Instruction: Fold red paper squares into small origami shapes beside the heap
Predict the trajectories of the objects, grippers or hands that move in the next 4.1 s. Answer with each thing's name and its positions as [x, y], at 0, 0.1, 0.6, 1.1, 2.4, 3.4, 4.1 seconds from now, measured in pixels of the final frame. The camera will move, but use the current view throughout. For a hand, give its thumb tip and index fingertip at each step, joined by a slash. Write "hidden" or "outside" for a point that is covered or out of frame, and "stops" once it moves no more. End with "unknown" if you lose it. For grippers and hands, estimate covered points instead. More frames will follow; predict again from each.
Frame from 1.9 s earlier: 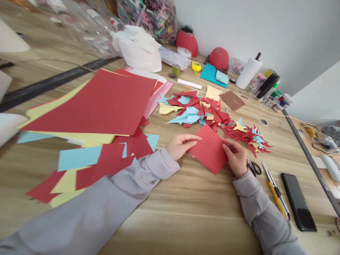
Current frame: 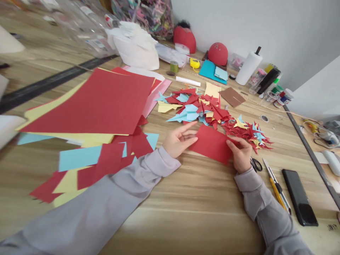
small red paper square: [211, 145] [211, 146] [214, 145] [213, 150] [210, 153] stops
left hand: [199, 138]/[198, 124] [199, 140]/[201, 134] [198, 151]/[204, 153] [200, 158]/[205, 159] [209, 174]/[206, 157] stops
right hand: [227, 142]/[229, 140] [227, 143]/[227, 142] [226, 154]/[218, 147] [212, 163]/[211, 165] [217, 156]/[213, 153] [218, 155]/[214, 151] [218, 155]/[214, 150]

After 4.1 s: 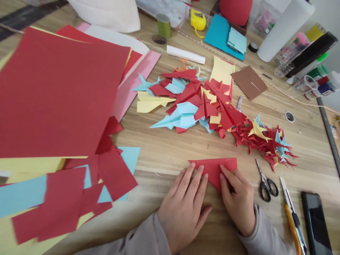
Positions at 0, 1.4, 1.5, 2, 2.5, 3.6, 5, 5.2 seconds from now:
right hand: [224, 177]/[219, 166] [225, 176]/[220, 165] [225, 176]/[219, 166] [225, 177]/[219, 166] [225, 177]/[219, 166] [225, 176]/[219, 166] [219, 184]/[217, 167] [217, 182]/[217, 166]

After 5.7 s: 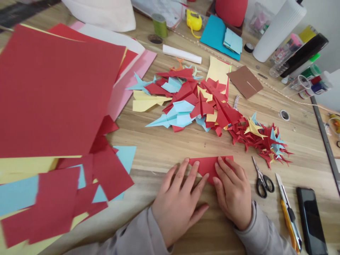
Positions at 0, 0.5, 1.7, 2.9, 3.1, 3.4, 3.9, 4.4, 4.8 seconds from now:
small red paper square: [210, 168] [210, 167] [211, 165] [210, 169] [211, 170] [210, 169] [208, 165] [212, 159] [210, 156]
left hand: [209, 202]/[207, 176] [211, 207]/[210, 175] [199, 177]/[203, 161] [201, 205]/[207, 184] [198, 208]/[206, 188] [203, 205]/[208, 186] [203, 166]/[203, 150] [201, 158]/[201, 147] [192, 149]/[201, 138]
right hand: [215, 179]/[213, 165] [217, 175]/[214, 164] [216, 170]/[214, 164] [218, 170]/[214, 165] [217, 170]/[214, 165] [216, 171]/[214, 164] [211, 176]/[210, 166] [200, 183]/[200, 167] [198, 185]/[200, 167]

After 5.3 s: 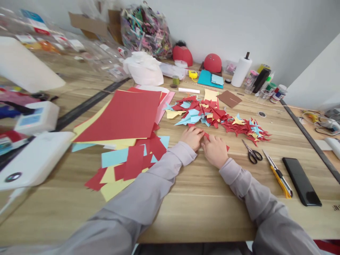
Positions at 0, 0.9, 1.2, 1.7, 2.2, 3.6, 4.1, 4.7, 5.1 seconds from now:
small red paper square: [210, 138] [215, 141] [215, 141] [215, 141] [215, 141] [210, 139] [211, 140] [216, 146] [216, 149]
right hand: [203, 145]/[205, 138] [204, 153]/[205, 148] [206, 154]/[205, 149] [206, 153]/[206, 148] [206, 152]/[206, 147] [204, 144]/[205, 136] [204, 149]/[205, 139] [205, 161]/[208, 158] [206, 170]/[210, 174]

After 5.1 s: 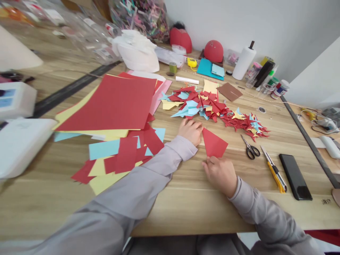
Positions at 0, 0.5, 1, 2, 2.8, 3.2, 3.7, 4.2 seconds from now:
small red paper square: [214, 143] [212, 147] [214, 145] [218, 154] [221, 147] [208, 141] [206, 139] [201, 135]
left hand: [199, 133]/[205, 130] [201, 133]/[207, 127] [210, 136]/[210, 130] [213, 147]/[211, 151] [217, 145]/[213, 145] [209, 131]/[207, 129] [207, 128]/[203, 126] [199, 121]/[195, 120]
right hand: [203, 165]/[207, 168] [217, 143]/[220, 138] [221, 140]/[225, 141] [224, 139]/[226, 141] [232, 133]/[232, 136] [219, 143]/[219, 142] [222, 143]/[223, 144] [227, 140]/[229, 141]

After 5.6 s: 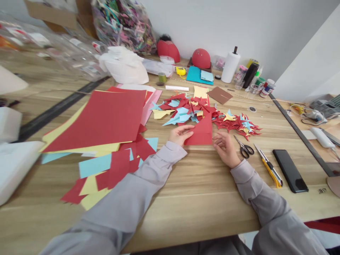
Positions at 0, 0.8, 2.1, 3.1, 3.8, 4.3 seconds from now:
small red paper square: [201, 133] [212, 138] [213, 135] [211, 138] stops
left hand: [196, 132]/[193, 127] [198, 144]/[204, 132] [207, 141]/[196, 135] [210, 145]/[204, 141] stops
right hand: [213, 146]/[217, 133] [218, 144]/[219, 136] [214, 142]/[220, 134] [211, 145]/[213, 141] [211, 144]/[212, 142] [209, 151]/[208, 141]

